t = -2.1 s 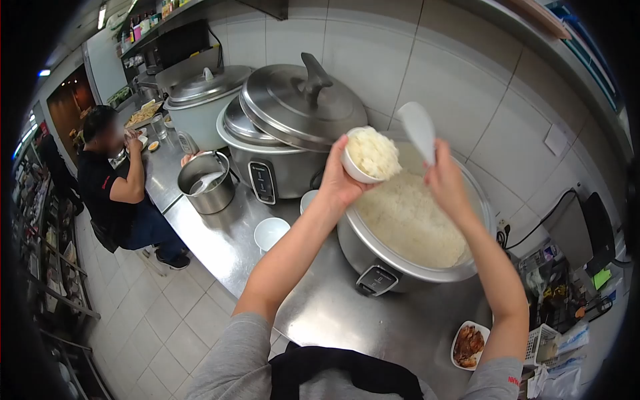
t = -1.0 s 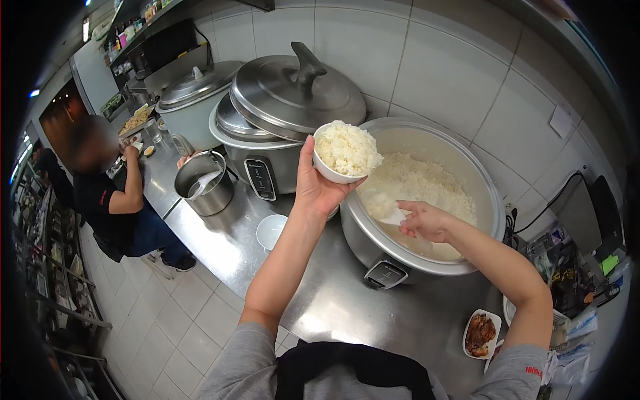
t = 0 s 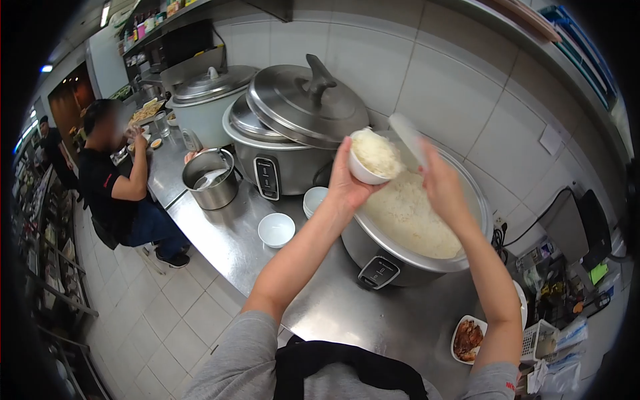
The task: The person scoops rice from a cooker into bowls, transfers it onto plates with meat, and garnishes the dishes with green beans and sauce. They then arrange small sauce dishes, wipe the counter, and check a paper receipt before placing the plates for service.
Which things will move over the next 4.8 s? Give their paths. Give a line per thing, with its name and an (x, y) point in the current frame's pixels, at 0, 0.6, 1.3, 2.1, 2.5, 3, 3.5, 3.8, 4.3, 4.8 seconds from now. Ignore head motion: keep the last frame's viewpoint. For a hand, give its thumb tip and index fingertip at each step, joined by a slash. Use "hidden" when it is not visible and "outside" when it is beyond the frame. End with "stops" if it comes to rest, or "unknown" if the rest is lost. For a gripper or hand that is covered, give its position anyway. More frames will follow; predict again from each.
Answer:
small white rice bowl: (373, 159) (355, 157) (363, 160) (393, 154) (389, 150) (392, 151) (374, 167) (345, 179) (349, 209) (333, 258)
white plastic rice paddle: (410, 141) (401, 220) (427, 189) (423, 139) (431, 155) (423, 160) (391, 145) (385, 175) (383, 212) (334, 266)
left hand: (345, 137)/(370, 140) (316, 144)/(346, 145) (333, 140)/(361, 144) (362, 137)/(386, 137) (363, 134)/(381, 132) (364, 134)/(386, 134) (356, 140)/(381, 145) (323, 149)/(362, 154) (324, 212)/(337, 180) (304, 249)/(330, 239)
right hand: (428, 173)/(420, 142) (414, 222)/(412, 218) (436, 195)/(432, 194) (448, 171)/(447, 136) (439, 193)/(451, 156) (423, 192)/(426, 164) (432, 181)/(409, 149) (417, 204)/(392, 176) (368, 252)/(382, 218) (370, 299)/(366, 263)

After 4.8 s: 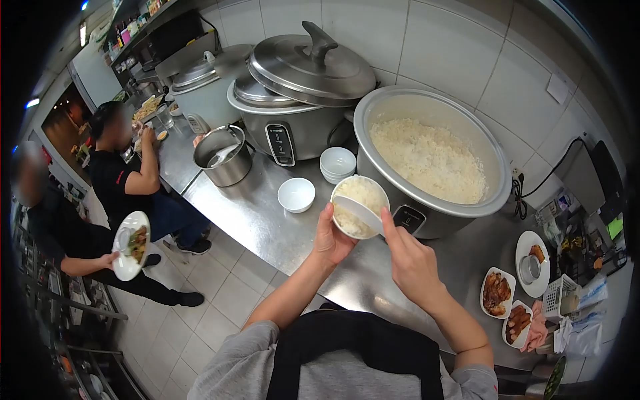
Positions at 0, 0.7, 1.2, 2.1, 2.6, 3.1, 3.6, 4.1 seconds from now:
small white rice bowl: (359, 207) (370, 253) (380, 270) stops
small white rice bowl: (296, 195) (296, 195) (296, 195) (324, 133) (386, 99) (386, 100) (383, 99) (391, 103)
white plastic rice paddle: (361, 213) (375, 246) (412, 266) (461, 134) (454, 105) (417, 160) (428, 107) (420, 124)
left hand: (328, 202)/(352, 192) (350, 235)/(371, 237) (370, 234)/(385, 246) (314, 142)/(314, 127) (368, 105)/(364, 85) (365, 105)/(358, 83) (364, 107)/(356, 85) (368, 108)/(359, 81)
right hand: (401, 245)/(394, 205) (407, 270)/(390, 250) (407, 289)/(414, 273) (474, 135)/(472, 130) (440, 121)/(438, 123) (427, 150)/(427, 149) (403, 120)/(400, 120) (389, 141)/(388, 136)

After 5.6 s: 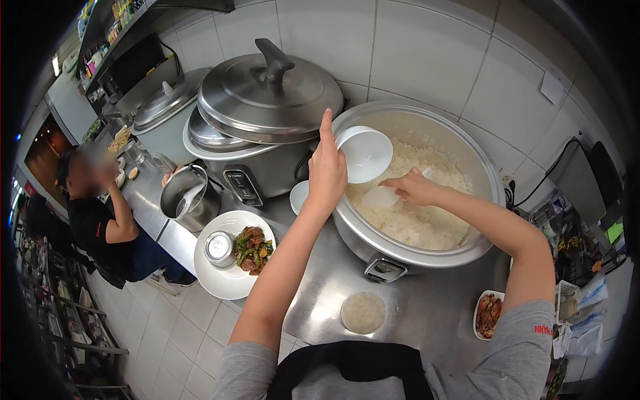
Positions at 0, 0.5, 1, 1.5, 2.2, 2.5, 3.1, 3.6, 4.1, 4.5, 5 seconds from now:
small white rice bowl: (362, 155) (367, 158) (371, 145) (362, 131) (356, 126) (358, 127) (383, 146) (365, 137) (364, 134) (358, 134) (377, 141)
white plastic rice paddle: (384, 197) (421, 229) (434, 146) (415, 129) (392, 215) (400, 223) (395, 132) (428, 186) (415, 218) (404, 224) (386, 128)
left hand: (336, 151)/(326, 112) (338, 152)/(340, 116) (358, 135)/(361, 140) (345, 120)/(347, 127) (343, 122)/(337, 121) (346, 122)/(339, 122) (363, 122)/(368, 125) (332, 129)/(339, 118) (334, 127)/(342, 117) (328, 128)/(334, 119) (352, 124)/(367, 123)
right hand: (401, 193)/(383, 186) (434, 231)/(413, 225) (454, 154)/(437, 147) (434, 143)/(426, 127) (410, 220)/(400, 205) (405, 232)/(396, 217) (424, 164)/(405, 138) (446, 185)/(434, 178) (424, 220)/(414, 210) (410, 223)/(403, 214) (422, 163)/(394, 134)

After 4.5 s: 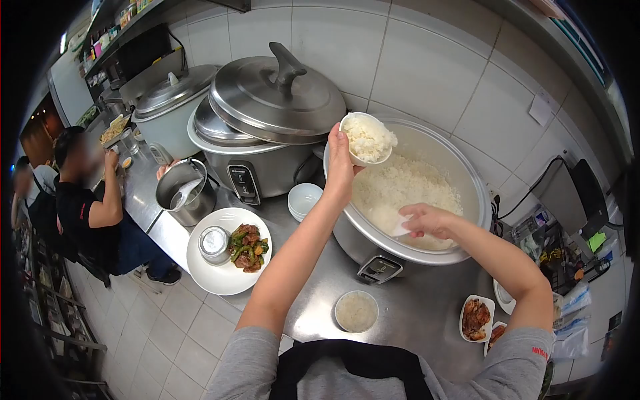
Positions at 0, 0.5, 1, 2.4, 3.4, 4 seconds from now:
small white rice bowl: (365, 140) (382, 149) (365, 138) (363, 137) (377, 149) (393, 171)
white plastic rice paddle: (399, 226) (392, 136) (385, 175) (413, 142) (439, 156) (405, 151)
left hand: (340, 132)/(344, 124) (361, 131)/(372, 132) (334, 129)/(342, 119) (332, 126)/(340, 119) (348, 134)/(358, 134) (371, 147)/(379, 145)
right hand: (404, 225)/(397, 217) (421, 169)/(400, 142) (402, 178)/(391, 165) (431, 158)/(424, 137) (459, 177)/(445, 155) (440, 188)/(422, 160)

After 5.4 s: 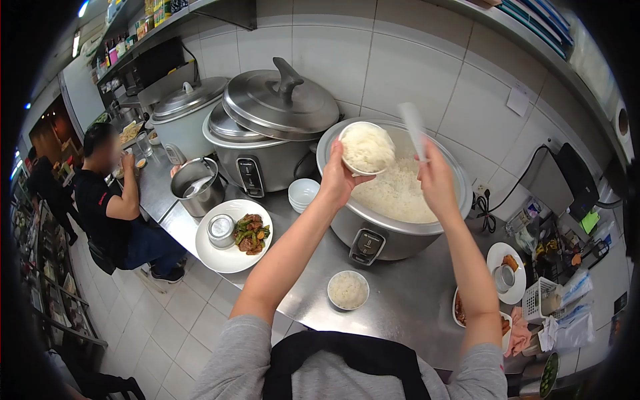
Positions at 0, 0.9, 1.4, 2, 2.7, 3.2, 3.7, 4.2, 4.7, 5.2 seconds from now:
small white rice bowl: (348, 290) (348, 290) (348, 290) (348, 290) (348, 290) (348, 290) (348, 290) (391, 305) (462, 250) (462, 250)
small white rice bowl: (366, 149) (309, 228) (308, 266) (310, 266) (310, 266) (310, 266) (310, 266) (356, 291) (446, 281) (446, 281)
white plastic rice paddle: (414, 132) (343, 206) (308, 214) (194, 183) stops
steel rice cooker lid with black handle: (281, 102) (281, 102) (281, 102) (275, 105) (337, 96) (397, 162) (403, 169) stops
left hand: (338, 141)/(351, 136) (276, 222)/(288, 211) (296, 251)/(295, 244) (180, 179)/(184, 181) (178, 240)/(177, 238) (280, 277)/(278, 254) (303, 289)/(292, 243) (353, 314)/(345, 268) (382, 306)/(385, 283) (235, 272)/(227, 262)
right hand: (425, 170)/(420, 137) (371, 233)/(362, 203) (299, 238)/(298, 222) (276, 75)/(296, 69) (348, 64)/(366, 59) (398, 132)/(414, 127) (381, 256)/(396, 225) (390, 324)/(426, 300) (442, 321)/(449, 314) (429, 314)/(432, 311)

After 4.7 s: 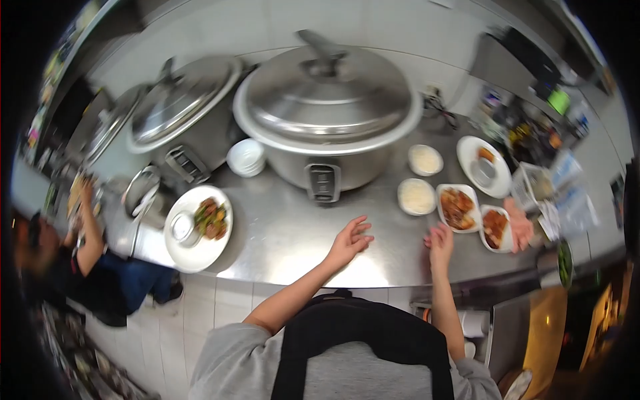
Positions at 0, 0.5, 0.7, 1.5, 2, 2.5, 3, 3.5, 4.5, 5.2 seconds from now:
white plate of meat and green vegetables with metal cup: (198, 228) (202, 231) (239, 254) (402, 245) stops
bamboo steamer of dumplings: (516, 386) (516, 386) (516, 386) (516, 386) (516, 386) (516, 386) (516, 386) (516, 386) (546, 359) (543, 358)
plain white plate: hidden hidden hidden hidden hidden hidden hidden hidden (523, 394) (536, 362)
left hand: (364, 238)/(358, 214) (212, 264)/(202, 258) (246, 293)/(235, 280) (414, 304)/(407, 297) (535, 386)/(544, 370) outside outside (518, 382)/(524, 374) (554, 339)/(551, 337) (552, 341)/(551, 330)
right hand: (434, 233)/(439, 224) (418, 230)/(420, 226) (423, 245)/(424, 237) outside outside outside outside outside outside unknown

